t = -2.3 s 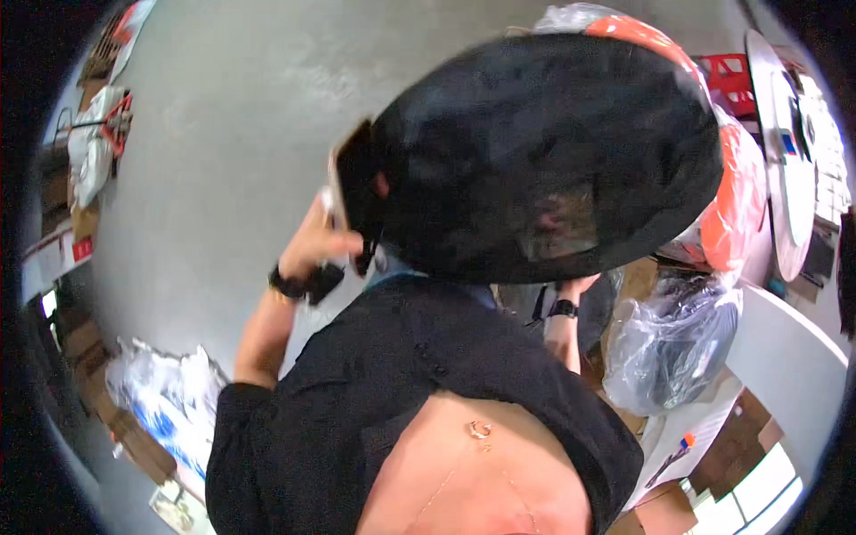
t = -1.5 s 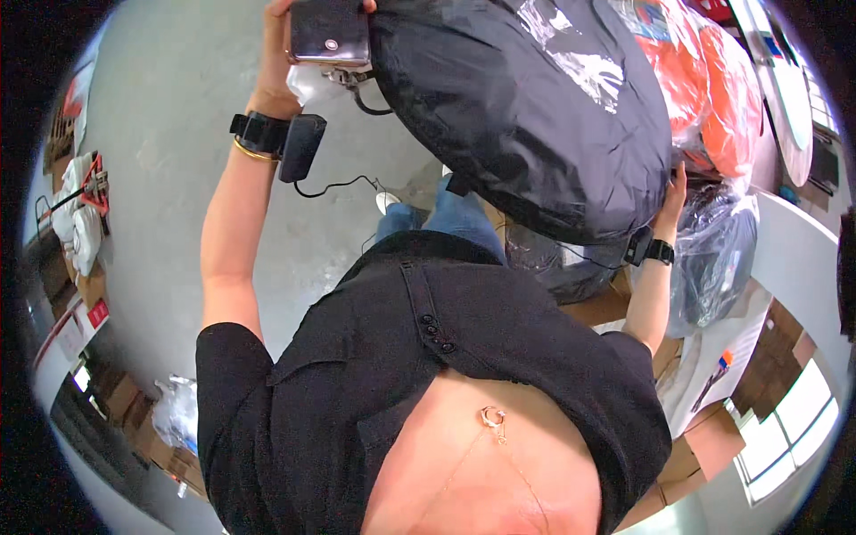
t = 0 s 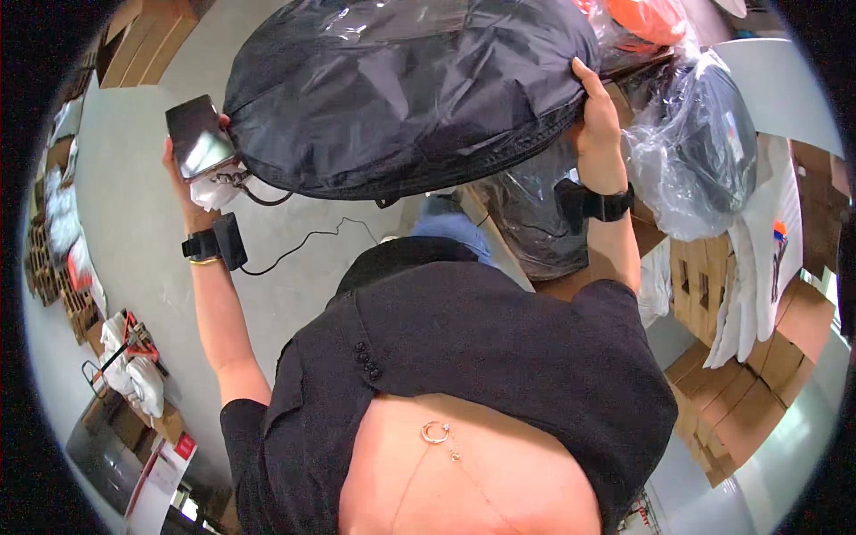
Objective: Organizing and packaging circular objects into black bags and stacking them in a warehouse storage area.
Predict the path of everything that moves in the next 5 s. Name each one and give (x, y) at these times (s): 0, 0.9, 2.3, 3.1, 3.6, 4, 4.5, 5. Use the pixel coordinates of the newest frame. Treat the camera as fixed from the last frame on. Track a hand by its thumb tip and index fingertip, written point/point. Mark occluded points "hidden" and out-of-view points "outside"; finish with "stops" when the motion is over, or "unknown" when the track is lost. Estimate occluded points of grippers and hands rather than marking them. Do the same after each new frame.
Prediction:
round black fabric bag: (408, 87) (421, 67) (384, 36) (480, 34) (466, 20) (448, 29) outside outside
smartphone with wrist loop: (201, 136) (298, 160) (265, 186) (256, 186) (222, 231) (215, 167) (220, 42) outside
crumpled white tissue: (214, 191) (317, 188) (289, 214) (280, 214) (245, 262) (228, 207) (205, 97) (197, 30)
left hand: (165, 143)/(206, 108) (279, 159)/(299, 150) (243, 200)/(267, 169) (237, 195)/(272, 169) (206, 241)/(236, 215) (199, 171)/(233, 154) (195, 45)/(253, 30) outside
right hand: (577, 59)/(553, 56) (547, 94)/(542, 99) (576, 69)/(576, 58) (588, 62)/(593, 66) (539, 113)/(516, 112) (490, 116)/(471, 107) (484, 21)/(456, 5) outside

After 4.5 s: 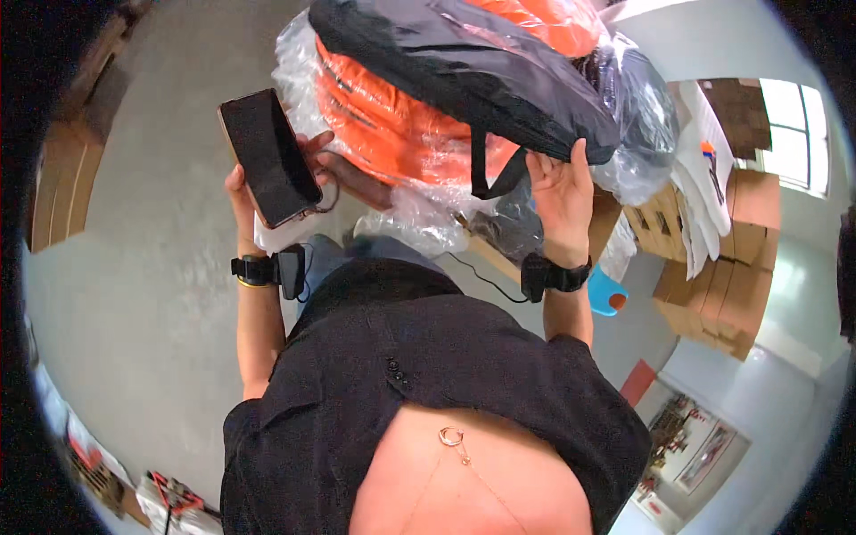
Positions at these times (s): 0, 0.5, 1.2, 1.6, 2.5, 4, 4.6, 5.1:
round black fabric bag: (468, 67) (460, 37) (432, 62) (409, 66) (410, 74) (472, 108) (461, 117) (426, 71)
smartphone with wrist loop: (269, 156) (245, 65) (235, 60) (255, 57) (259, 80) (217, 122) (256, 85) (282, 57)
crumpled white tissue: (278, 235) (215, 139) (204, 130) (230, 130) (222, 135) (202, 154) (233, 113) (266, 94)
left hand: (231, 163)/(310, 136) (204, 62)/(284, 53) (197, 58)/(269, 52) (207, 45)/(286, 48) (220, 83)/(306, 90) (194, 126)/(247, 121) (235, 82)/(283, 94) (267, 54)/(303, 64)
right hand: (589, 144)/(562, 126) (571, 133)/(550, 113) (407, 139)/(407, 128) (366, 133)/(356, 136) (504, 135)/(475, 123) (521, 183)/(496, 187) (514, 197)/(491, 201) (519, 199)/(508, 199)

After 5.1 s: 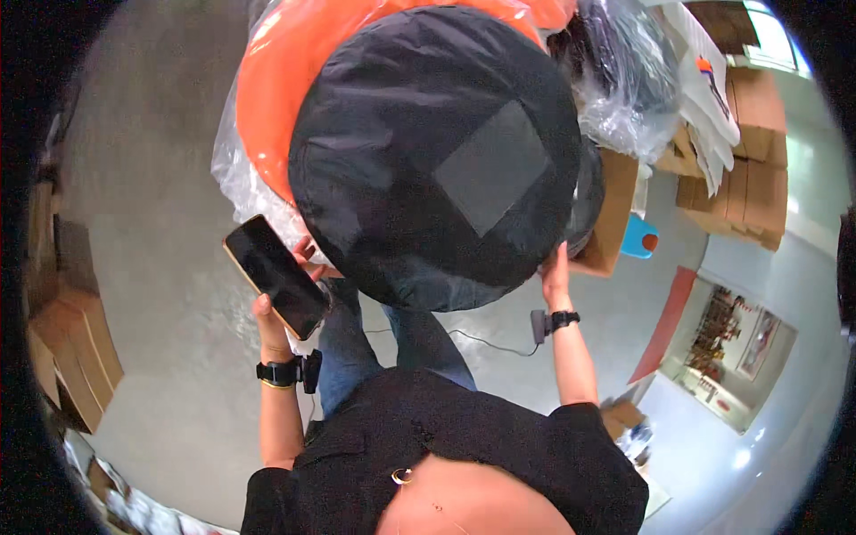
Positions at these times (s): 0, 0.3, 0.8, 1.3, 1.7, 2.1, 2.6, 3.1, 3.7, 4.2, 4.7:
round black fabric bag: (435, 158) (450, 172) (422, 218) (452, 201) (475, 252) (554, 364) (556, 474) (557, 491) (583, 487) (623, 457) (647, 440)
smartphone with wrist loop: (276, 276) (240, 208) (238, 192) (243, 188) (257, 202) (405, 256) (611, 399) (617, 444) (632, 448) (661, 416) (669, 407)
crumpled white tissue: (305, 342) (269, 283) (244, 272) (255, 259) (274, 262) (470, 364) (580, 406) (599, 445) (625, 444) (653, 416) (662, 406)
empty clear plastic bag: hidden hidden (469, 290) (512, 294) (545, 324) (547, 455) (458, 516) (465, 517) (518, 503) (571, 486) (607, 465)
left hand: (263, 298)/(302, 255) (217, 213)/(256, 174) (226, 182)/(254, 174) (233, 175)/(258, 164) (265, 202)/(293, 180) (415, 268)/(422, 242) (620, 400)/(616, 392) (622, 444)/(613, 444) (638, 448)/(630, 449) (665, 419)/(659, 413) (663, 425)/(656, 422)
right hand: (565, 243)/(551, 236) (589, 203)/(575, 199) (468, 298)/(486, 290) (553, 281)/(544, 274) (560, 279)/(557, 267) (573, 428)/(570, 416) (495, 508)/(492, 500) (499, 514)/(495, 508) (537, 507)/(530, 502) (593, 481)/(589, 477) (628, 462)/(622, 460)

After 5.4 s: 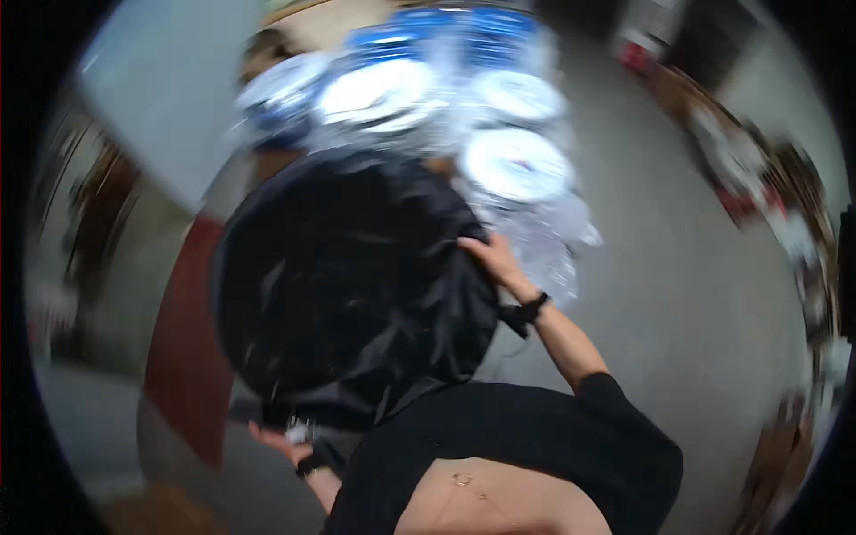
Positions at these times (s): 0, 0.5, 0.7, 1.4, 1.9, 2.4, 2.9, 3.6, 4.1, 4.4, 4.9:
round black fabric bag: (354, 284) (216, 241) (201, 223) (190, 160) (227, 111) (276, 102) (320, 146) (321, 152) (312, 158) (298, 156) (276, 109)
smartphone with wrist loop: (257, 412) (167, 354) (153, 328) (141, 248) (174, 148) (239, 106) (218, 114) (224, 113) (220, 110) (233, 95) (245, 90)
crumpled white tissue: (297, 432) (193, 367) (176, 338) (156, 257) (176, 159) (233, 118) (211, 119) (217, 117) (214, 112) (223, 98) (230, 96)
empty clear plastic bag: (538, 267) (334, 192) (300, 178) (253, 121) (271, 114) (274, 129) (278, 146) (270, 147) (262, 157) (253, 161) hidden
left hand: (247, 433)/(253, 415) (158, 358)/(167, 345) (146, 329)/(155, 320) (134, 250)/(140, 249) (168, 146)/(179, 144) (237, 105)/(245, 106) (216, 111)/(227, 115) (224, 109)/(230, 115) (219, 107)/(226, 111) (228, 93)/(238, 98) (241, 88)/(250, 96)
right hand: (462, 240)/(464, 249) (285, 190)/(295, 195) (254, 172)/(264, 176) (224, 123)/(232, 125) (268, 102)/(274, 107) (319, 100)/(323, 110) (323, 109)/(331, 123) (322, 113)/(330, 126) (318, 123)/(323, 136) (307, 128)/(312, 143) (290, 141)/(293, 151)

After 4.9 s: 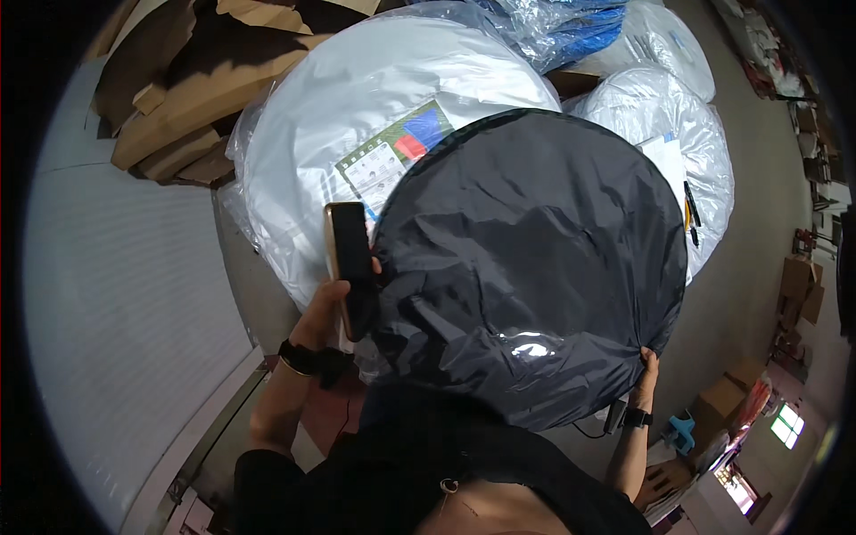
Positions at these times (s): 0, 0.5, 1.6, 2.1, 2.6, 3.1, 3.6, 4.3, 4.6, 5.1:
round black fabric bag: (528, 267) (595, 308) (394, 222) (381, 249) (378, 252) (379, 250) (377, 265) (385, 248) (382, 246) (410, 243)
smartphone with wrist loop: (350, 267) (483, 281) (237, 276) (230, 274) (226, 271) (229, 268) (222, 281) (226, 277) (222, 265) (273, 321)
crumpled white tissue: (344, 337) (452, 338) (260, 324) (251, 324) (247, 320) (251, 317) (250, 329) (249, 323) (242, 317) (330, 398)
empty clear plastic bag: hidden hidden (636, 233) (631, 260) (622, 268) (627, 165) (617, 138) (618, 216) (617, 296) (603, 339)
left hand: (351, 288)/(377, 260) (481, 316)/(498, 284) (231, 280)/(248, 265) (224, 276)/(239, 265) (220, 275)/(234, 259) (223, 270)/(236, 255) (219, 283)/(227, 269) (220, 277)/(233, 264) (215, 267)/(227, 255) (273, 367)/(296, 269)
right hand: (646, 348)/(640, 346) (679, 401)/(668, 396) (545, 129)/(556, 132) (562, 188)/(571, 190) (560, 200)/(568, 200) (525, 73)/(527, 69) (498, 75)/(503, 73) (576, 188)/(572, 181) (555, 279)/(554, 269) (640, 292)/(634, 284)

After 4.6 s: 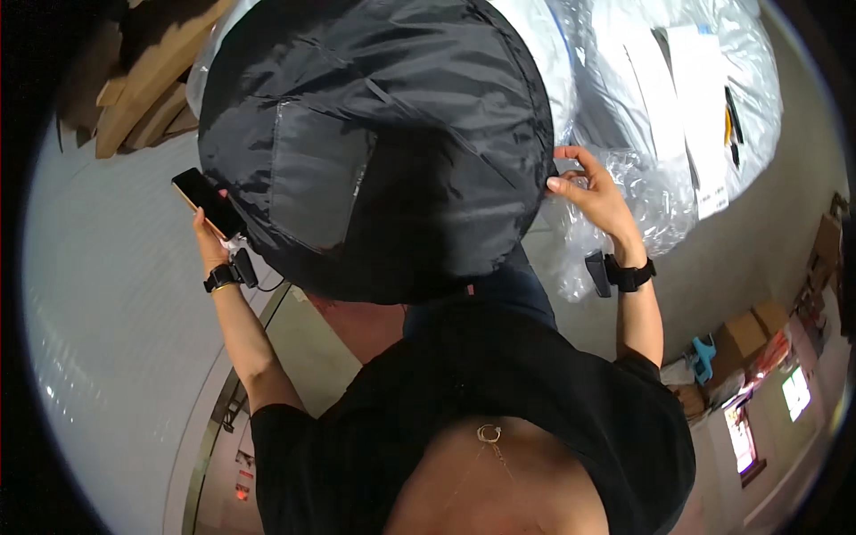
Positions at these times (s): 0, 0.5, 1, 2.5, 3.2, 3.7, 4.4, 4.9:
round black fabric bag: (374, 144) (374, 144) (374, 144) (374, 144) (374, 144) (363, 154) (360, 160) (309, 171)
smartphone with wrist loop: (209, 203) (214, 264) (257, 335) (733, 142) (714, 139) stops
crumpled white tissue: (234, 246) (281, 328) (344, 401) (614, 172) (603, 151) (533, 126) (537, 217) (552, 194)
empty clear plastic bag: (631, 211) (602, 267) hidden hidden hidden hidden hidden hidden
left hand: (199, 208)/(213, 192) (211, 313)/(231, 206) (278, 417)/(286, 242) (651, 135)/(642, 147) (358, 197)/(372, 167) (276, 247)/(287, 240) (273, 251)/(276, 245) (226, 328)/(226, 304)
right hand: (551, 179)/(553, 166) (655, 216)/(650, 203) outside (719, 159)/(722, 165) (614, 129)/(605, 127) (514, 99)/(519, 73) (525, 190)/(525, 149) (562, 153)/(562, 150)

